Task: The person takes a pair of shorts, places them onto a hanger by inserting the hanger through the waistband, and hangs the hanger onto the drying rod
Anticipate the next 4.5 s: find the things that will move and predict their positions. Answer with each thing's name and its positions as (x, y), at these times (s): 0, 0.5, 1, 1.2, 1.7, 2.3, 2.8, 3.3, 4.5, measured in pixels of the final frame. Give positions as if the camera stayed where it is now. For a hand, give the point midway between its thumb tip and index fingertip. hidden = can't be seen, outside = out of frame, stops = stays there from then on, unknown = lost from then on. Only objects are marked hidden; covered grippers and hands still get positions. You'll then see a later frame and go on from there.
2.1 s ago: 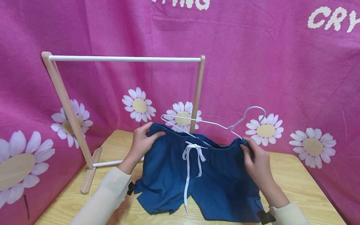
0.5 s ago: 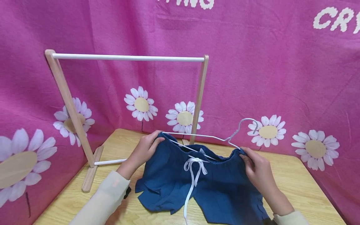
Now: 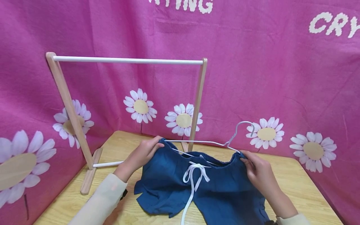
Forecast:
dark blue drawstring shorts: (199, 183) (198, 185) (200, 185) (201, 184) (200, 183) (198, 188) (199, 190) (201, 192) (197, 184)
white wire hanger: (225, 147) (228, 150) (231, 144) (232, 143) (228, 148) (219, 149) (218, 149) (213, 148) (199, 139)
left hand: (167, 143) (163, 140) (164, 144) (165, 144) (165, 142) (172, 144) (177, 147) (184, 148) (173, 141)
right hand: (241, 154) (241, 158) (244, 154) (245, 154) (242, 157) (236, 157) (235, 155) (231, 154) (239, 155)

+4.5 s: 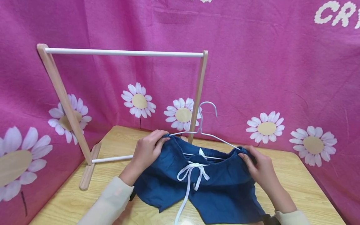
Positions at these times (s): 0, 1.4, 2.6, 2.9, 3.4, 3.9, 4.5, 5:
dark blue drawstring shorts: (197, 180) (197, 176) (195, 176) (195, 177) (196, 179) (197, 179) (187, 172) (178, 161)
white wire hanger: (199, 134) (208, 132) (205, 130) (204, 131) (207, 134) (209, 133) (198, 125) (186, 110)
left hand: (172, 136) (161, 134) (163, 134) (163, 136) (164, 139) (165, 138) (155, 131) (143, 121)
right hand: (239, 150) (244, 149) (244, 149) (243, 149) (245, 150) (247, 149) (254, 158) (249, 169)

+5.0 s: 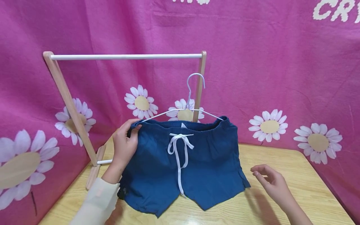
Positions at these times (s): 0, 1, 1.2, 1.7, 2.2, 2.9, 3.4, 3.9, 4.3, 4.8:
dark blue drawstring shorts: (180, 161) (159, 150) (151, 149) (140, 146) (134, 142) (134, 138) (133, 130) (139, 124) (146, 124) (152, 126)
white wire hanger: (187, 111) (160, 98) (152, 96) (137, 94) (128, 89) (131, 84) (128, 76) (137, 71) (145, 71) (153, 73)
left hand: (144, 122) (117, 113) (108, 113) (94, 113) (86, 111) (88, 105) (87, 99) (96, 93) (105, 92) (113, 93)
right hand: (252, 168) (251, 170) (250, 170) (248, 172) (248, 175) (248, 180) (250, 182) (250, 184) (252, 186) (252, 188)

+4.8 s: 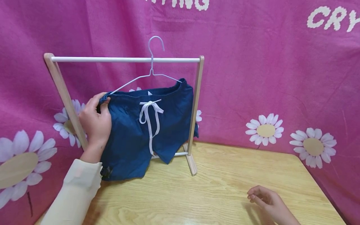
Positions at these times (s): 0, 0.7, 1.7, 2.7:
dark blue drawstring shorts: (150, 128) (152, 131) (151, 137) (148, 138)
white wire hanger: (152, 76) (157, 80) (159, 88) (156, 88)
left hand: (112, 95) (120, 100) (125, 110) (114, 131)

